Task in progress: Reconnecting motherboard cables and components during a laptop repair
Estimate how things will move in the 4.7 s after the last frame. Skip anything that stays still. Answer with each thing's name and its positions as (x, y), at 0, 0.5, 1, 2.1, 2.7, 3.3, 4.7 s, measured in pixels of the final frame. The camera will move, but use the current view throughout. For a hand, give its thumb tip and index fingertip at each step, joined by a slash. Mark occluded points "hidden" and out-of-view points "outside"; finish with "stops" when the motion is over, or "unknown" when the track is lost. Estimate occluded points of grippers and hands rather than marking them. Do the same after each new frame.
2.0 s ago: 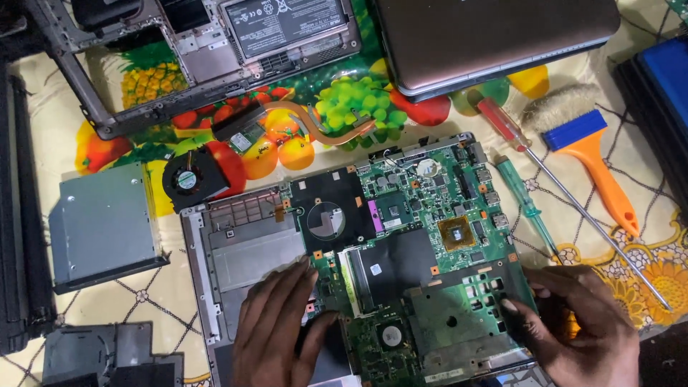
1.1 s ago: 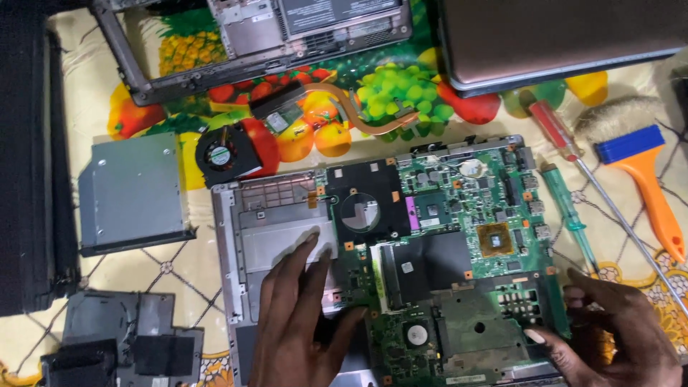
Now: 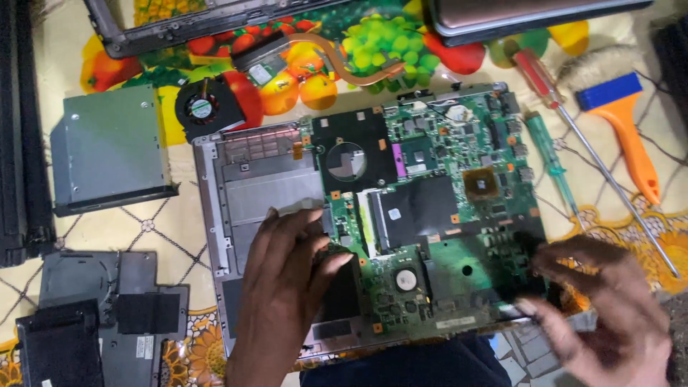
left hand: (348, 262)/(329, 231) (348, 264)/(329, 246) (343, 265)/(330, 244) (353, 269)/(334, 241) (359, 251)/(335, 237) (341, 259)/(323, 232) (351, 264)/(328, 245)
right hand: (521, 304)/(535, 265) (539, 334)/(571, 273) (552, 330)/(576, 275) (521, 311)/(561, 248) (523, 302)/(567, 251) (528, 309)/(569, 246) (538, 245)/(543, 232)

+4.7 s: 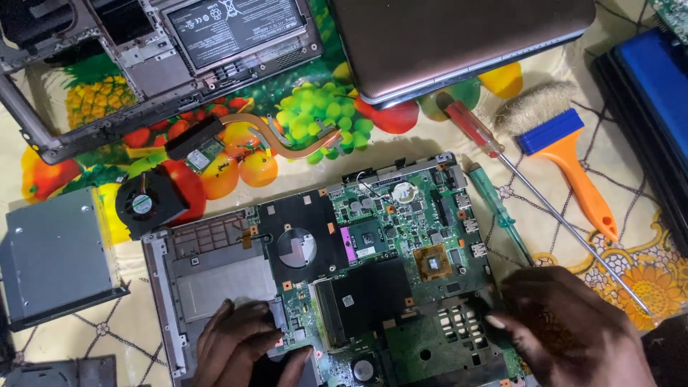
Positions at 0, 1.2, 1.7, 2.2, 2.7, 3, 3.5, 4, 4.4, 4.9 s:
green laptop motherboard: (378, 292) (391, 287) (399, 283) (397, 285) (379, 289) (368, 297) (350, 294) (376, 290) (378, 291) (386, 290)
left hand: (311, 348)/(284, 334) (303, 354)/(274, 343) (294, 354)/(278, 339) (296, 350)/(275, 338) (303, 339)/(284, 329) (291, 351)/(277, 340) (271, 350)/(264, 330) (288, 338)/(266, 323) (291, 343)/(272, 326) (304, 335)/(285, 326)
right hand: (489, 325)/(495, 306) (504, 335)/(523, 302) (526, 338)/(527, 295) (523, 338)/(526, 296) (492, 331)/(514, 343) (538, 299)/(519, 266) (496, 171)/(462, 163) (491, 178)/(463, 165) (483, 185)/(464, 165) (481, 189)/(464, 169)

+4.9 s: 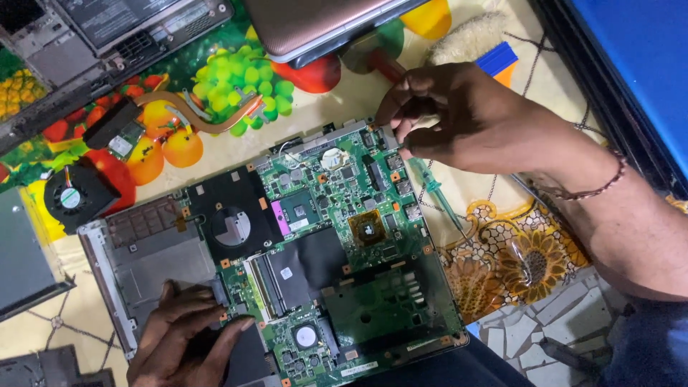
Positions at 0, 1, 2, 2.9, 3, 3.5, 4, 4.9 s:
long red-handled screwdriver: (389, 68) (389, 68) (389, 68) (389, 68) (389, 68) (464, 130) (506, 180) (487, 176)
left hand: (246, 313)/(223, 307) (244, 324)/(220, 316) (246, 322)/(222, 319) (249, 332)/(230, 322) (248, 337)/(227, 318) (308, 384)/(299, 344) (438, 308)/(453, 265) (425, 267)/(445, 248)
right hand: (403, 148)/(381, 128) (401, 152)/(394, 127) (501, 349)/(462, 283) (443, 188)/(458, 189) (418, 174)/(444, 169) (515, 171)/(535, 189) (514, 223)/(499, 219) (438, 255)/(486, 258)

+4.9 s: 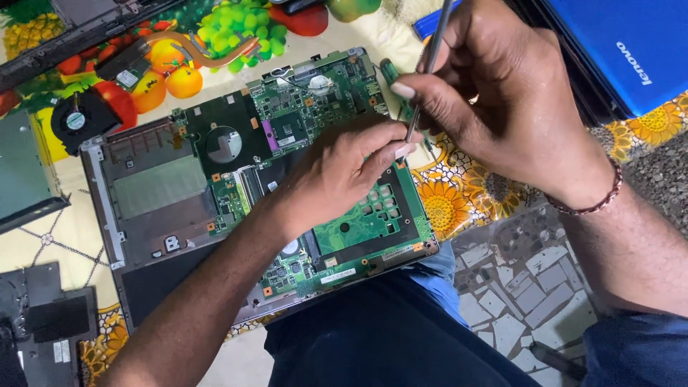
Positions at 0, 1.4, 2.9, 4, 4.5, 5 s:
long red-handled screwdriver: (439, 38) (496, 17) outside hidden hidden hidden
left hand: (396, 152)/(413, 136) (411, 160)/(431, 137) (278, 80)/(270, 76) (146, 86)/(152, 85) (101, 65)/(120, 74) (141, 67)/(159, 63)
right hand: (398, 86)/(434, 79) (436, 95)/(447, 1) (589, 2)/outside unknown

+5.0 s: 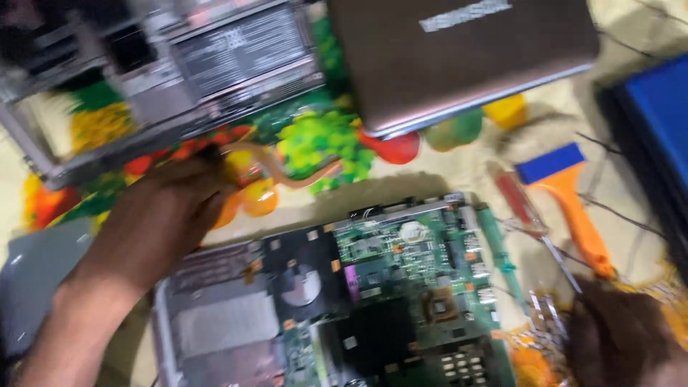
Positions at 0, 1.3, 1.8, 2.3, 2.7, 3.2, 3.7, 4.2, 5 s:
left hand: (223, 199)/(240, 189) (386, 223)/(406, 208) (421, 209)/(421, 223) (399, 200)/(391, 213) (304, 244)/(314, 227) (284, 246)/(280, 260) (294, 240)/(304, 238) stops

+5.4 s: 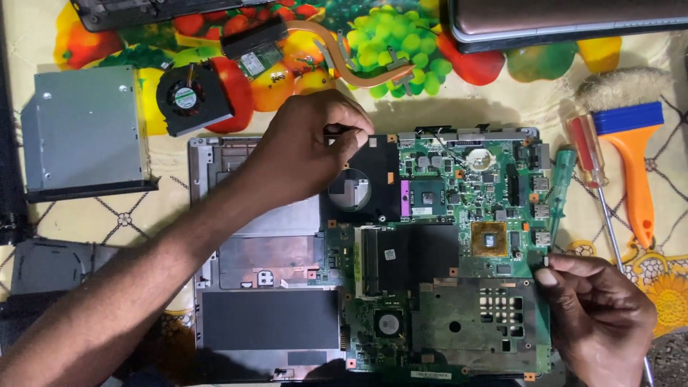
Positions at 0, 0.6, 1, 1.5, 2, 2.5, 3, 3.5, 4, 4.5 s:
left hand: (360, 136)/(374, 137) (362, 136)/(375, 135) (361, 135)/(374, 136) (337, 145)/(317, 153) (315, 142)/(285, 174) (317, 136)/(315, 148) (303, 134)/(312, 145) (313, 137)/(326, 137) (309, 140)/(325, 140) (307, 136)/(316, 146)

